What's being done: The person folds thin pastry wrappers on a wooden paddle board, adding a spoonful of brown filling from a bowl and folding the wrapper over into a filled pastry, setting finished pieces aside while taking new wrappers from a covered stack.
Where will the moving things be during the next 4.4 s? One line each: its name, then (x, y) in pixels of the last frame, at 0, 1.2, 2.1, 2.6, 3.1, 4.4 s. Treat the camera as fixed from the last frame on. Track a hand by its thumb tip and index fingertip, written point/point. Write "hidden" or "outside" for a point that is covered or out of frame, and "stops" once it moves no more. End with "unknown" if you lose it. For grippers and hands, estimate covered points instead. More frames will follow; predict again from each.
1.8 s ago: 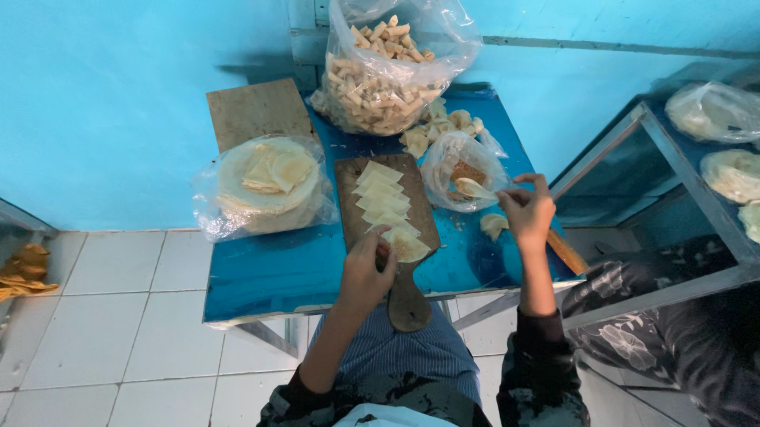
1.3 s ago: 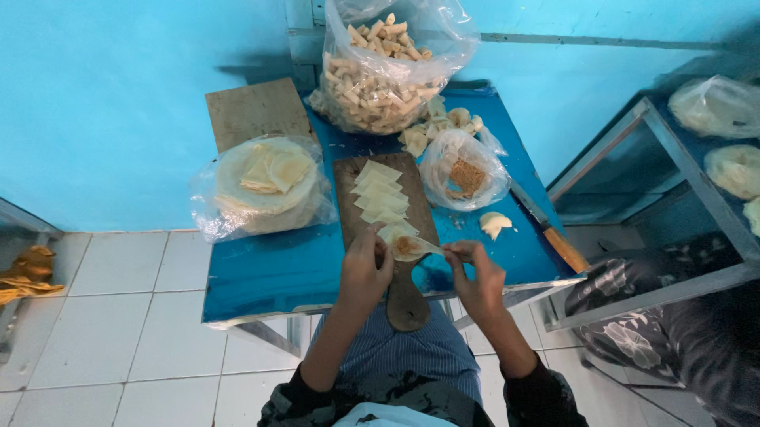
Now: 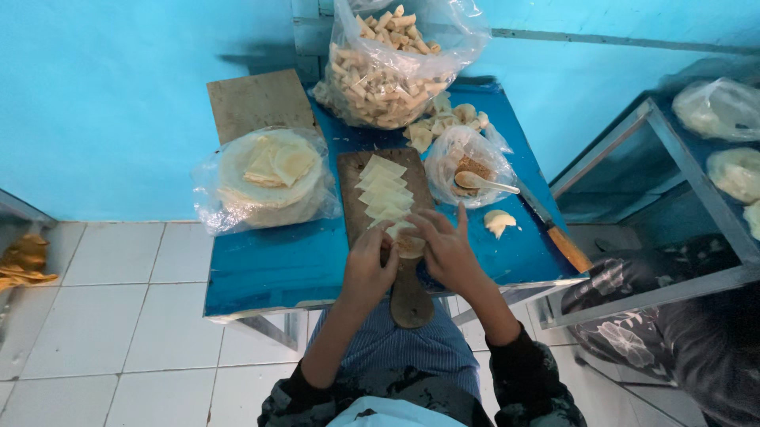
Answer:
right hand: (429, 245)/(408, 216) (464, 250)/(448, 230) (440, 241)/(443, 220) (424, 248)/(434, 225) (415, 247)/(426, 231) (414, 249)/(416, 215)

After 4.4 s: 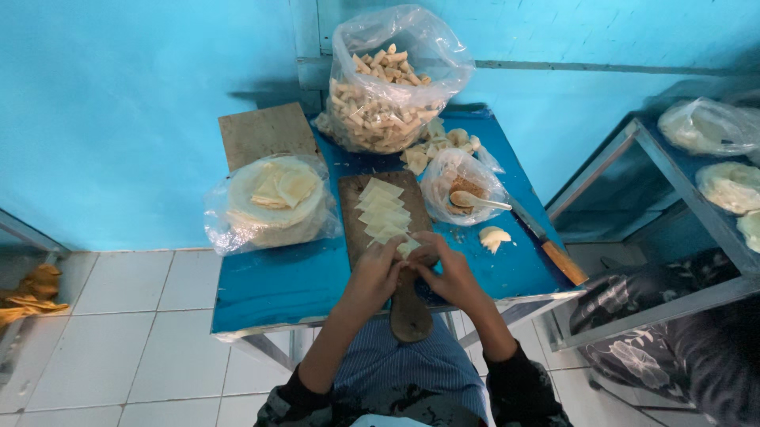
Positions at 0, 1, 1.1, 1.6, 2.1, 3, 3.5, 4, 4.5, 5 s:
left hand: (399, 265)/(403, 238) (400, 263)/(397, 260) (400, 262)/(399, 258) (393, 258)/(395, 253) (395, 256)/(392, 251) (393, 254)/(393, 246) (391, 249)/(392, 241) (389, 256)/(387, 251) (388, 254)/(385, 248) (396, 252)/(393, 243)
right hand: (414, 268)/(416, 235) (412, 263)/(404, 231) (413, 260)/(404, 226) (409, 257)/(394, 227) (411, 258)/(402, 233) (411, 254)/(400, 229) (414, 255)/(404, 233) (417, 261)/(404, 231) (415, 254)/(399, 219) (421, 260)/(412, 230)

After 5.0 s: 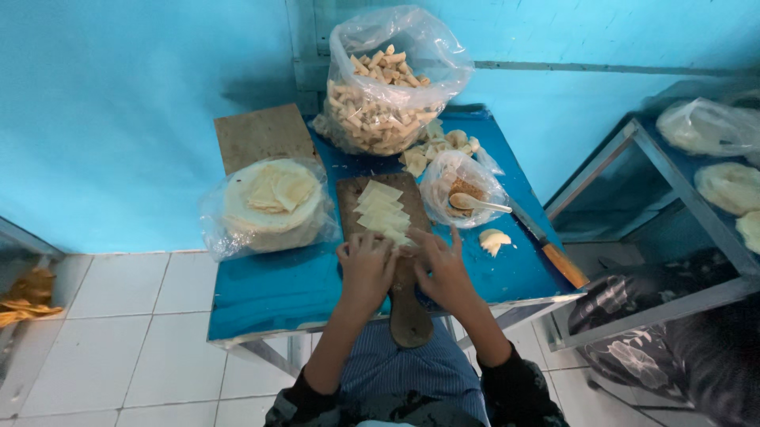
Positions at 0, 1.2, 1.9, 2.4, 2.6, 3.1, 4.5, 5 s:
thin pale pastry wrapper: (401, 246) (399, 254) (447, 302) (441, 333) (429, 321) (545, 334) hidden hidden
left hand: (395, 255)/(391, 245) (389, 258)/(390, 249) (413, 294)/(416, 274) (438, 347)/(435, 326) (429, 331)/(421, 315) (387, 270)/(375, 254) (401, 232)/(401, 228) (395, 224)/(396, 219)
right hand: (420, 262)/(410, 232) (410, 268)/(403, 241) (449, 311)/(472, 257) (435, 345)/(485, 285) (432, 353)/(477, 288) (532, 326)/(589, 352) (516, 205)/(522, 195) (523, 220)/(524, 205)

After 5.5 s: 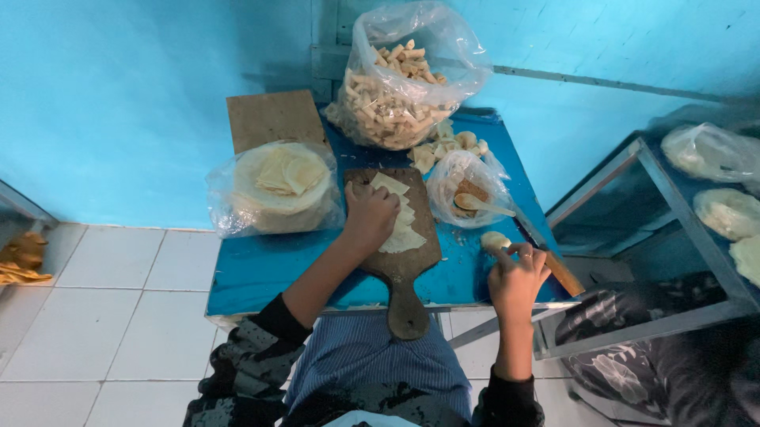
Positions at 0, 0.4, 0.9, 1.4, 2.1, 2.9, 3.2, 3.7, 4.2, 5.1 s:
small white spoon: (480, 205) (480, 205) (480, 205) (480, 205) (480, 197) (478, 197) (474, 198) (471, 214) (412, 232) (474, 202)
left hand: (396, 211)/(394, 208) (396, 207)/(393, 206) (393, 228)/(397, 206) (391, 231)/(395, 206) (389, 231)/(392, 205) (389, 227)/(392, 203) (387, 223)/(388, 201) (387, 243)/(375, 227) (384, 236)/(379, 220) (385, 242)/(387, 222)
right hand: (500, 266)/(492, 250) (498, 265)/(489, 256) (420, 239)/(399, 220) (422, 238)/(402, 223) (507, 199)/(514, 184) (499, 196)/(511, 186) (490, 197)/(504, 186) (492, 215)/(512, 206) (437, 246)/(444, 240) (463, 217)/(477, 195)

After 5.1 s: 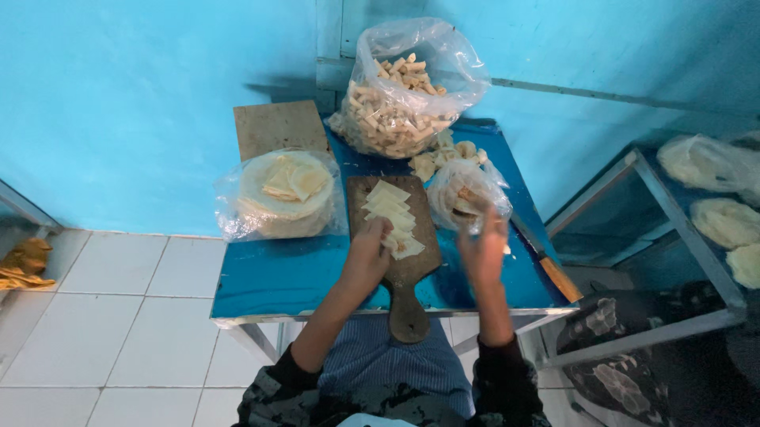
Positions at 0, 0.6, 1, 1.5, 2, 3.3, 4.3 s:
thin pale pastry wrapper: (405, 247) (404, 247) (405, 244) (400, 240) (399, 241) (398, 229) (401, 228)
left hand: (386, 248)/(389, 229) (391, 247)/(389, 235) (393, 247)/(395, 241) (395, 248)/(397, 238) (396, 262)/(393, 248) (390, 241)/(395, 238) (394, 237)/(393, 236)
right hand: (463, 224)/(476, 203) (419, 247)/(427, 214) (414, 243)/(427, 211) (405, 253)/(412, 218) (410, 246)/(406, 220) (406, 244)/(398, 220) (403, 239)/(402, 216)

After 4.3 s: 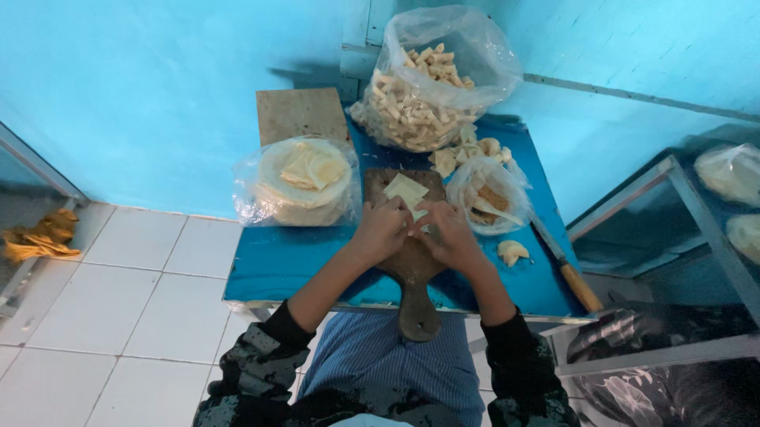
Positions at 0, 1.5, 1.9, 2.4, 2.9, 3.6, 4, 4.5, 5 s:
small white spoon: (492, 210) (492, 210) (492, 210) (492, 210) (492, 211) (489, 204) (501, 208) (443, 226) (494, 199)
thin pale pastry wrapper: (416, 223) (421, 216) (455, 220) (472, 52) hidden hidden hidden hidden hidden
left hand: (408, 232)/(408, 231) (419, 214)/(410, 184) (417, 206)/(405, 182) (421, 211)/(408, 190) (408, 222)/(392, 212) (402, 227)/(388, 210) (398, 229)/(386, 214) (390, 214)/(388, 199) (392, 211)/(394, 198)
right hand: (417, 235)/(418, 211) (429, 221)/(440, 186) (469, 225)/(453, 196) (514, 151)/(530, 116) (508, 220)/(517, 198) (500, 211)/(511, 189) (526, 216)/(543, 198) (450, 232)/(460, 209) (506, 218)/(516, 198)

